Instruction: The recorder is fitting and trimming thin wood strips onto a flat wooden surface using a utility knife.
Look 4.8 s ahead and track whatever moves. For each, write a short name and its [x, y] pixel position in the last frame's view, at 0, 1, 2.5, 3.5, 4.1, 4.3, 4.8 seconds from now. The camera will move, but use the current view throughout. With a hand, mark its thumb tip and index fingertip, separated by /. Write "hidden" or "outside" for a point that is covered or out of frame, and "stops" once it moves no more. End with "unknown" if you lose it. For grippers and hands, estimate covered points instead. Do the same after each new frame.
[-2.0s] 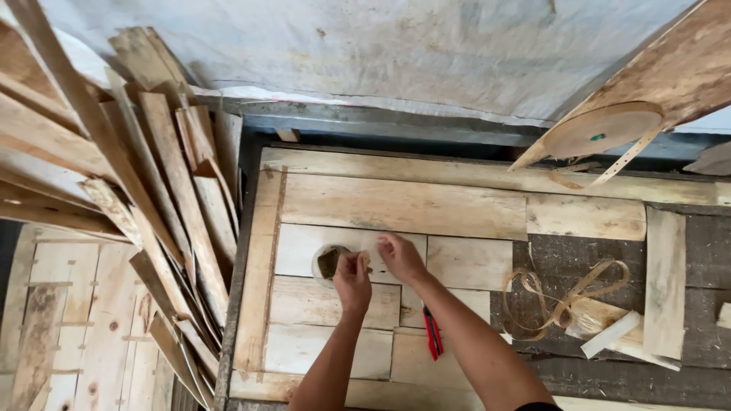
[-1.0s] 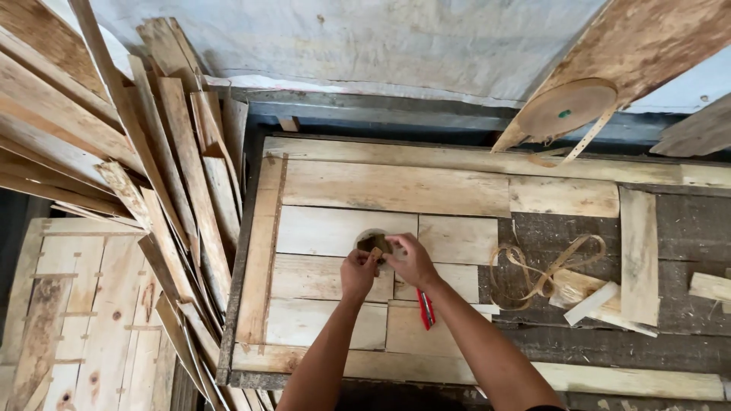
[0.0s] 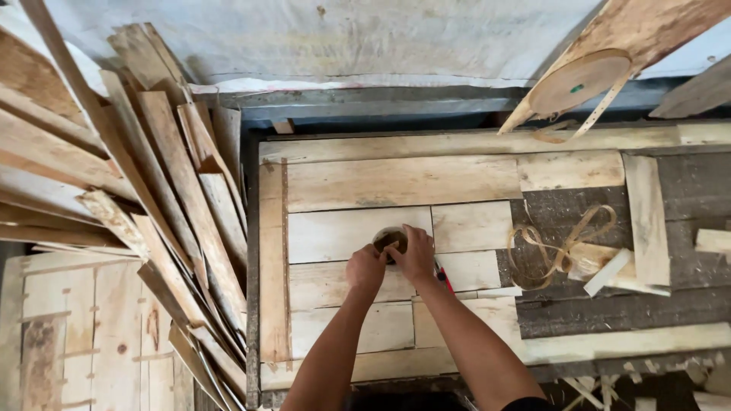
short piece of brown paper tape: [391, 248] [383, 253] [364, 193] [365, 180] [367, 173] [366, 170] [365, 164]
left hand: [385, 251]/[377, 257] [380, 261]/[373, 264] [361, 208]/[359, 210] [353, 181]/[352, 156] stops
right hand: [388, 248]/[405, 223] [386, 243]/[412, 220] [365, 178]/[368, 175] [367, 173]/[371, 170] [368, 169]/[371, 166] [368, 162]/[371, 160] [366, 158]/[368, 156]

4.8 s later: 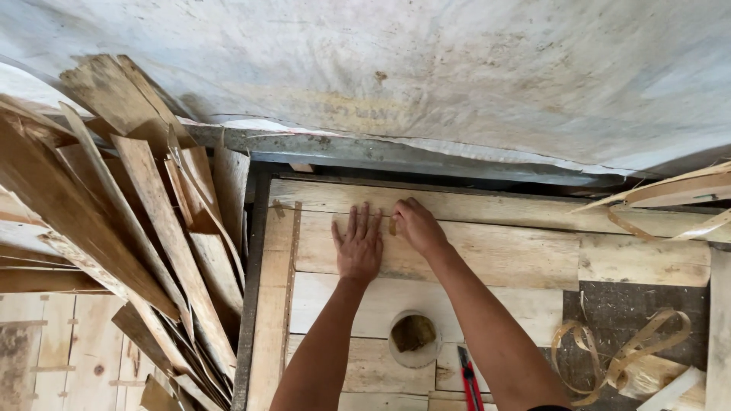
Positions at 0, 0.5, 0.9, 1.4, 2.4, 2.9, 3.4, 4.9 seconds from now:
left hand: [379, 236]/[379, 209] [379, 236]/[378, 210] [379, 236]/[378, 209] [379, 236]/[378, 210] [378, 234]/[376, 208] [379, 234]/[378, 207] [379, 234]/[378, 208] [412, 249]/[408, 255]
right hand: [395, 218]/[398, 216] [393, 213]/[396, 212] [395, 214]/[396, 213] [393, 211]/[401, 207] [390, 211]/[405, 209] [396, 212]/[405, 206] [389, 221]/[408, 204] [386, 222]/[403, 190]

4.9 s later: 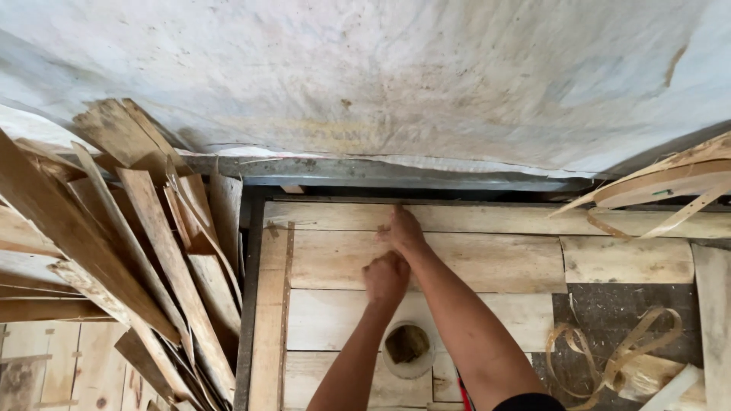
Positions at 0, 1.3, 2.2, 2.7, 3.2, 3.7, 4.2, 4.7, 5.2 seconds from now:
left hand: [402, 258]/[399, 265] [373, 241]/[368, 236] [372, 242]/[368, 240] [372, 242]/[368, 240] [373, 243]/[369, 240] [374, 245]/[370, 241] [375, 254]/[371, 249] [372, 262]/[367, 257] [396, 295]/[388, 297]
right hand: [376, 235]/[392, 203] [384, 236]/[397, 217] [386, 215]/[395, 219] [391, 220]/[396, 218] [380, 224]/[396, 214] [382, 226]/[398, 223] [390, 215]/[399, 216] [402, 255]/[400, 241] [409, 308]/[409, 290]

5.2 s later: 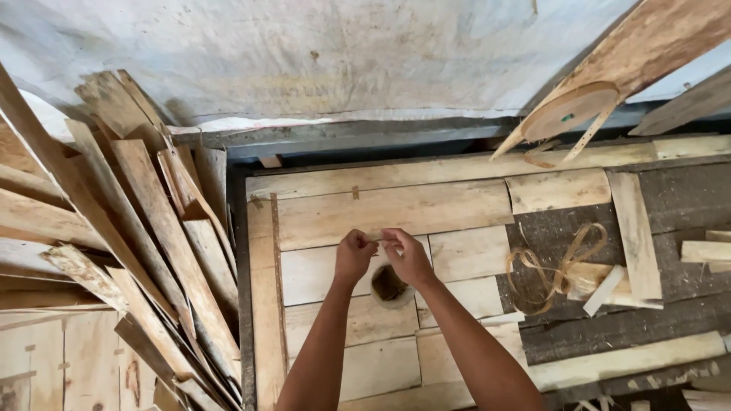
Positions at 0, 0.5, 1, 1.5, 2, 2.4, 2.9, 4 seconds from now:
short piece of brown paper tape: [376, 240] [395, 288] [390, 285] [388, 288] [388, 290] [391, 279] [448, 258] [474, 227]
left hand: [373, 241]/[367, 244] [393, 290]/[389, 290] [377, 287]/[375, 283] [380, 290]/[374, 283] [380, 296]/[372, 278] [393, 285]/[385, 279] [449, 261]/[441, 258] [475, 234]/[465, 231]
right hand: [386, 244]/[383, 231] [400, 279]/[401, 271] [404, 278]/[410, 266] [385, 292]/[405, 269] [384, 293]/[405, 274] [401, 270]/[412, 262] [464, 254]/[459, 243] [481, 215]/[481, 215]

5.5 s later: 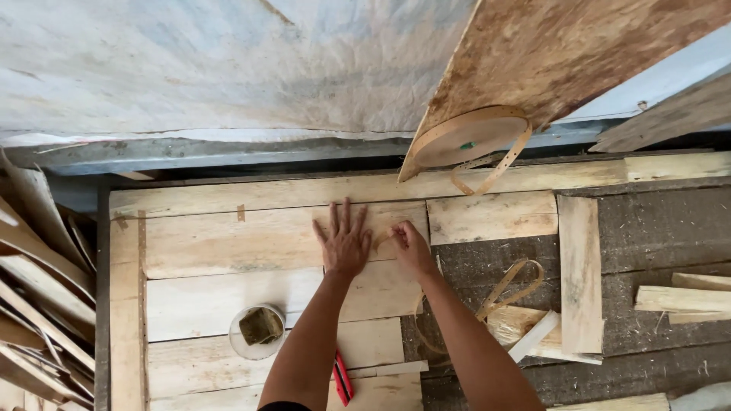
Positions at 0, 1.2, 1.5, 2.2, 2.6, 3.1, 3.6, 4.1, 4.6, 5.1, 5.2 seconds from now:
short piece of brown paper tape: [385, 239] [368, 219] [368, 218] [368, 214] stops
right hand: [389, 232]/[394, 233] [367, 201]/[372, 200] [366, 201]/[372, 199] [368, 198]/[379, 191] [362, 196]/[379, 193] [366, 191]/[379, 195] [359, 195]/[377, 198] [361, 204]/[383, 199] stops

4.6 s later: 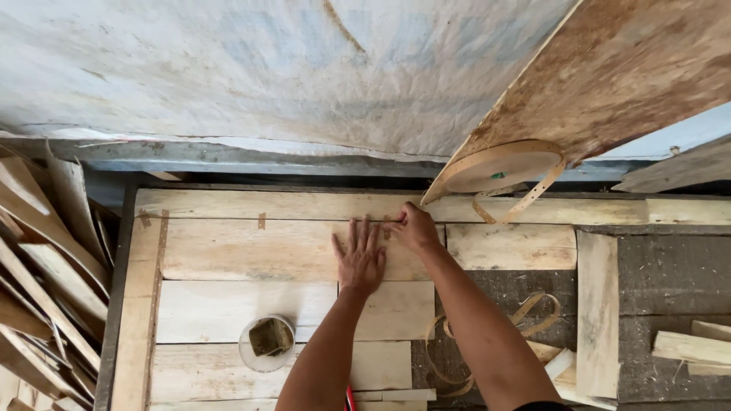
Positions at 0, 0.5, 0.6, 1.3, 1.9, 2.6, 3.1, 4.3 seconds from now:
left hand: [383, 247]/[376, 221] [382, 247]/[375, 221] [382, 248]/[375, 221] [383, 248]/[376, 222] [383, 246]/[376, 218] [386, 249]/[378, 223] [388, 249]/[375, 229] [412, 263]/[405, 260]

